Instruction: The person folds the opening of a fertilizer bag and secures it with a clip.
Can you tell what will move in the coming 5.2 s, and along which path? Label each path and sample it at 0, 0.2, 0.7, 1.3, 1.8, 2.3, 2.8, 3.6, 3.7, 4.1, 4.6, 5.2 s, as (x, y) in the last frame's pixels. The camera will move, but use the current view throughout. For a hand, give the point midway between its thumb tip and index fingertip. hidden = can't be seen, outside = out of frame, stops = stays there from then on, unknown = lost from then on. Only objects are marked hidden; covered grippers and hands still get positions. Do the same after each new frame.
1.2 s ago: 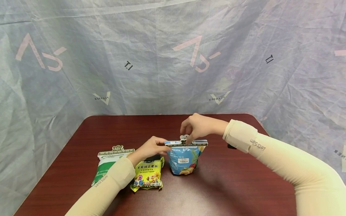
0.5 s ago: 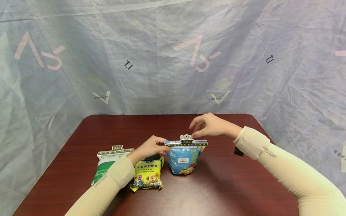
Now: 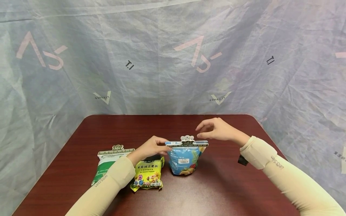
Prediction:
blue fertilizer bag with piano-key clip: (185, 158) (185, 158) (185, 158) (185, 158) (185, 158) (185, 157) (185, 158) (185, 157) (185, 158) (185, 159) (186, 161) (186, 165)
right hand: (198, 134) (200, 134) (205, 139) (204, 143) (203, 142) (203, 142) (204, 142) (202, 141) (202, 141) (202, 140) (202, 141) (202, 144)

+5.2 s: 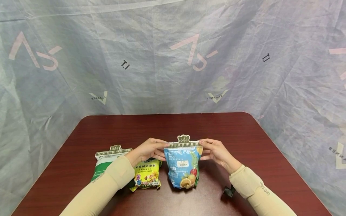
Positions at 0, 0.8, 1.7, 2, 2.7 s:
right hand: (199, 142) (199, 146) (197, 149) stops

